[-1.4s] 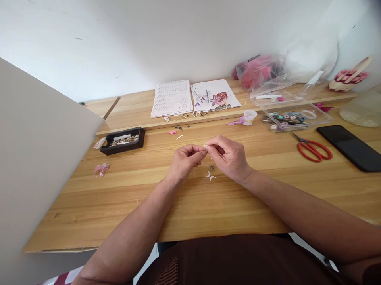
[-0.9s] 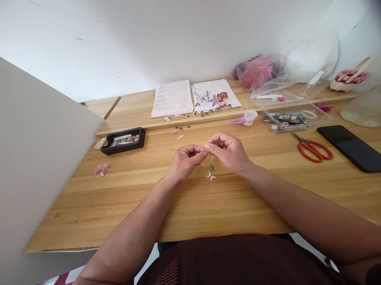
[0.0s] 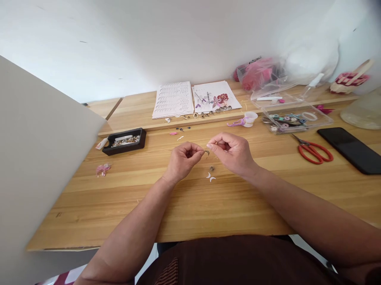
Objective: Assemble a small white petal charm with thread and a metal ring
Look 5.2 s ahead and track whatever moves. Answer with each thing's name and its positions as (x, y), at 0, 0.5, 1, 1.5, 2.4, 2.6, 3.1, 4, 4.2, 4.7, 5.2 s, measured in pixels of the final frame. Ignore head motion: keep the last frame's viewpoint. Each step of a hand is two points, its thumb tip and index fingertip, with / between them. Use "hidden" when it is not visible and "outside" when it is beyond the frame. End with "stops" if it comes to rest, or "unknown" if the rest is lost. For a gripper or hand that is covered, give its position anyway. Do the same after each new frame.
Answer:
small curved petal on thin wire with thread: (207, 152) (203, 145) (210, 155) (200, 143) (210, 153) (209, 152) (209, 151) (198, 143) (203, 148) stops
left hand: (206, 151)/(201, 154) (201, 144)/(197, 148) (208, 154)/(204, 156) (198, 143)/(195, 146) (209, 154)/(206, 157) (210, 153)/(207, 156) (211, 151)/(207, 157) (196, 143)/(194, 146) (200, 147)/(197, 150) (201, 145)/(198, 149) (201, 149)/(199, 151)
right hand: (210, 146)/(211, 148) (201, 155)/(206, 159) (209, 147)/(210, 149) (200, 154)/(207, 158) (207, 146)/(209, 149) (208, 145)/(208, 148) (208, 147)/(207, 149) (201, 158)/(204, 163) (207, 153)/(208, 156) (203, 151)/(209, 154) (207, 151)/(207, 152)

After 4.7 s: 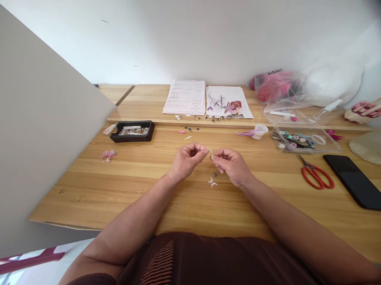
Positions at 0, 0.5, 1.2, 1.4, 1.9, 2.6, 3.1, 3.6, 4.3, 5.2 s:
small curved petal on thin wire with thread: (212, 154) (210, 154) (206, 148) (209, 154) (212, 155) (217, 162) (210, 150) (214, 158) (214, 158) (208, 148)
left hand: (210, 151)/(205, 154) (208, 154)/(206, 156) (205, 148)/(202, 151) (205, 153)/(203, 155) (210, 153)/(206, 155) (213, 160)/(211, 162) (207, 150)/(204, 151) (211, 158)/(209, 159) (217, 158)/(211, 162) (205, 147)/(201, 150)
right hand: (210, 157)/(215, 160) (214, 157)/(214, 159) (205, 162)/(208, 165) (210, 161)/(211, 163) (209, 157)/(213, 160) (217, 152)/(218, 155) (205, 159)/(210, 163) (215, 155)/(214, 155) (214, 154)/(213, 155) (207, 159)/(211, 163)

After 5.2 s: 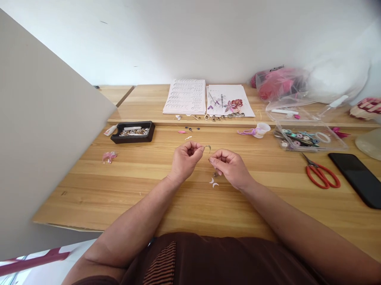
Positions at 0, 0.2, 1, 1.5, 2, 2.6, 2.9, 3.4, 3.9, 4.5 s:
small curved petal on thin wire with thread: (209, 147) (206, 147) (213, 150) (213, 156) (216, 153) (213, 158) (223, 166) (210, 148) (210, 149) (219, 160)
left hand: (206, 147)/(202, 150) (203, 147)/(201, 149) (210, 149)/(205, 152) (209, 156)/(209, 158) (212, 154)/(208, 156) (210, 158)/(209, 160) (217, 165)/(215, 167) (206, 149)/(202, 150) (206, 150)/(204, 151) (213, 160)/(211, 160)
right hand: (208, 159)/(212, 162) (210, 161)/(212, 165) (212, 155)/(214, 159) (217, 157)/(215, 159) (209, 158)/(215, 161) (216, 160)/(216, 163) (216, 155)/(218, 157) (212, 160)/(215, 164) (215, 161)/(215, 164) (222, 150)/(222, 152)

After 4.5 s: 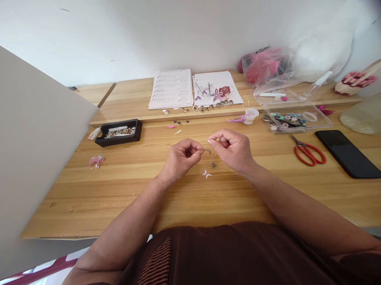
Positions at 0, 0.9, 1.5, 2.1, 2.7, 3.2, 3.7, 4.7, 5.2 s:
small curved petal on thin wire with thread: (209, 151) (198, 142) (210, 151) (197, 139) (211, 154) (201, 141) (201, 145) (199, 143) (211, 153)
left hand: (203, 152)/(201, 152) (193, 143)/(193, 144) (203, 151)/(201, 153) (193, 141)/(191, 141) (206, 153)/(204, 155) (195, 141)/(193, 143) (196, 145)/(196, 148) (193, 143)/(193, 145) (206, 152)/(204, 154)
right hand: (211, 141)/(211, 143) (206, 147)/(206, 152) (208, 141)/(208, 143) (198, 155)/(202, 159) (208, 143)/(209, 146) (198, 153)/(203, 157) (207, 147)/(207, 151) (199, 158)/(201, 162) (202, 145)/(209, 149)

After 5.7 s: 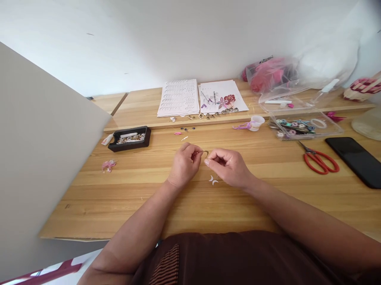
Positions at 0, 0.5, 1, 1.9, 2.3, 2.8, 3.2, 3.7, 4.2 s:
small curved petal on thin wire with thread: (207, 152) (215, 158) (215, 159) (208, 154) (208, 155) (210, 160) (210, 161) (208, 154) (208, 159)
left hand: (200, 152)/(201, 154) (211, 156)/(207, 159) (213, 158)/(209, 160) (207, 154)/(204, 157) (205, 156)/(204, 158) (203, 158)/(206, 161) (205, 159)/(208, 160) (206, 154)/(203, 156) (210, 159)/(206, 160)
right hand: (206, 161)/(211, 167) (210, 149)/(215, 154) (206, 152)/(212, 158) (209, 153)/(211, 156) (209, 157)/(211, 157) (210, 159)/(213, 159) (211, 161)/(213, 160) (213, 156)/(211, 154) (211, 160)/(209, 159)

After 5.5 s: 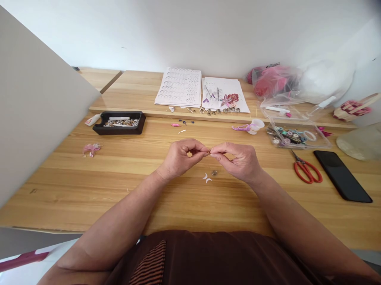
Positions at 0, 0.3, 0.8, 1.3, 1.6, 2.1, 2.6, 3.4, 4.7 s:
right hand: (214, 154)/(210, 155) (215, 153)/(211, 155) (215, 153)/(210, 155) (213, 151)/(214, 155) (213, 151)/(215, 157) (211, 151)/(219, 161) stops

